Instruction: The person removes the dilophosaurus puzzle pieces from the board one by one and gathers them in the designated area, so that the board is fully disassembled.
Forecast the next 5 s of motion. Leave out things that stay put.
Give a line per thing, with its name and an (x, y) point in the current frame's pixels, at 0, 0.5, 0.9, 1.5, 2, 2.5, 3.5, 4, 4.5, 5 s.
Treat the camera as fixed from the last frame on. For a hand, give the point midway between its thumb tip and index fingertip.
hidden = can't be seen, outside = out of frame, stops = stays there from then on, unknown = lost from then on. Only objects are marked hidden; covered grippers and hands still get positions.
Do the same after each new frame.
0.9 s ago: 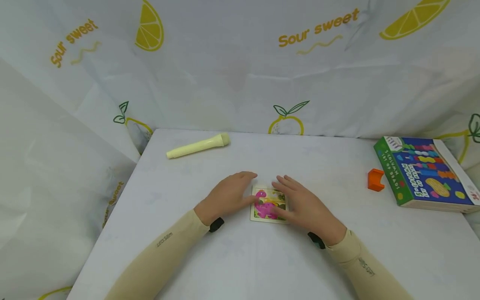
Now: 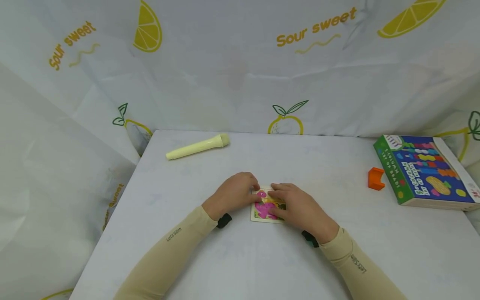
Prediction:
pink dinosaur head puzzle piece: (262, 194) (262, 194) (262, 194) (261, 193) (240, 187) (197, 185) stops
left hand: (266, 196) (266, 196) (267, 195) (267, 190) (246, 183) (203, 181) (203, 180) (264, 190) (277, 195) (277, 196)

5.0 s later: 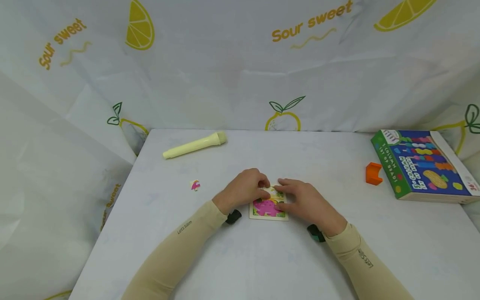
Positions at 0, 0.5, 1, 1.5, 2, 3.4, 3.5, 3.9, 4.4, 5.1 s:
cream puzzle piece with pink tab: (271, 192) (270, 191) (271, 191) (271, 191) (271, 191) (211, 177) stops
left hand: (275, 194) (274, 193) (275, 190) (274, 189) (274, 189) (215, 176) (214, 177) (218, 174) (272, 185) (284, 193)

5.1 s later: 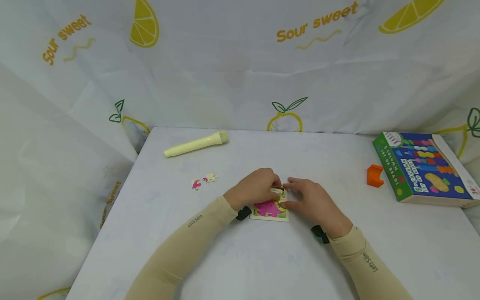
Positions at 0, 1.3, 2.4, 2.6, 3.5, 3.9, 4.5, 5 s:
cream puzzle piece with dark leaves: (281, 193) (282, 192) (230, 176) (226, 175) stops
left hand: (286, 194) (288, 191) (235, 170) (232, 170) (236, 171) (260, 195) (265, 203) (264, 202)

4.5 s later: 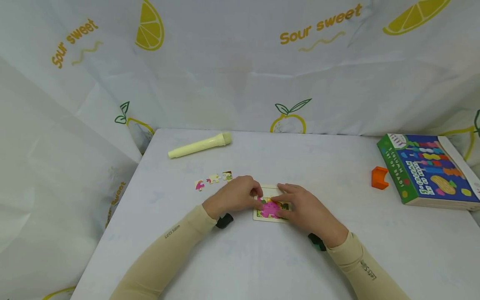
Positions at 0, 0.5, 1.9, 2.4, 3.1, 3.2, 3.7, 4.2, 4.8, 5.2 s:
pink and green dinosaur neck puzzle piece: (263, 203) (264, 202) (226, 194) (204, 196) stops
left hand: (268, 205) (268, 203) (231, 192) (208, 194) (214, 188) (223, 187) (276, 197) (280, 202) (279, 200) (280, 195)

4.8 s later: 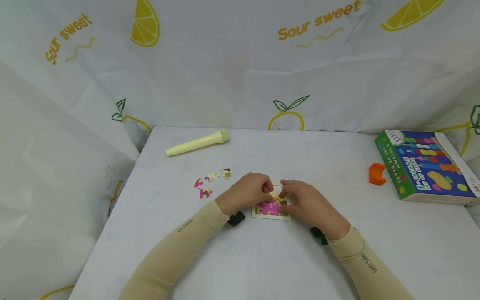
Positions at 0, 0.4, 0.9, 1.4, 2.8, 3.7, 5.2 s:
pink and yellow puzzle piece: (274, 200) (272, 198) (262, 193) (221, 186) hidden (217, 188) (217, 188)
left hand: (278, 197) (278, 192) (267, 185) (226, 179) (270, 188) (284, 202) (285, 197)

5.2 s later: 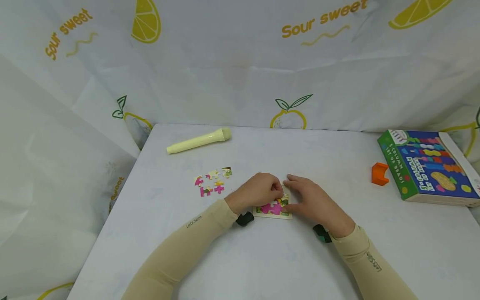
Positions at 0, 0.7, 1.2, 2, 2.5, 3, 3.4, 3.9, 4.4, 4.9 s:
yellow and green puzzle piece: (283, 200) (242, 183) (234, 182) stops
left hand: (287, 196) (247, 181) (238, 180) (236, 179) (262, 195) (268, 204) (268, 207) (268, 206) (268, 204) (265, 199)

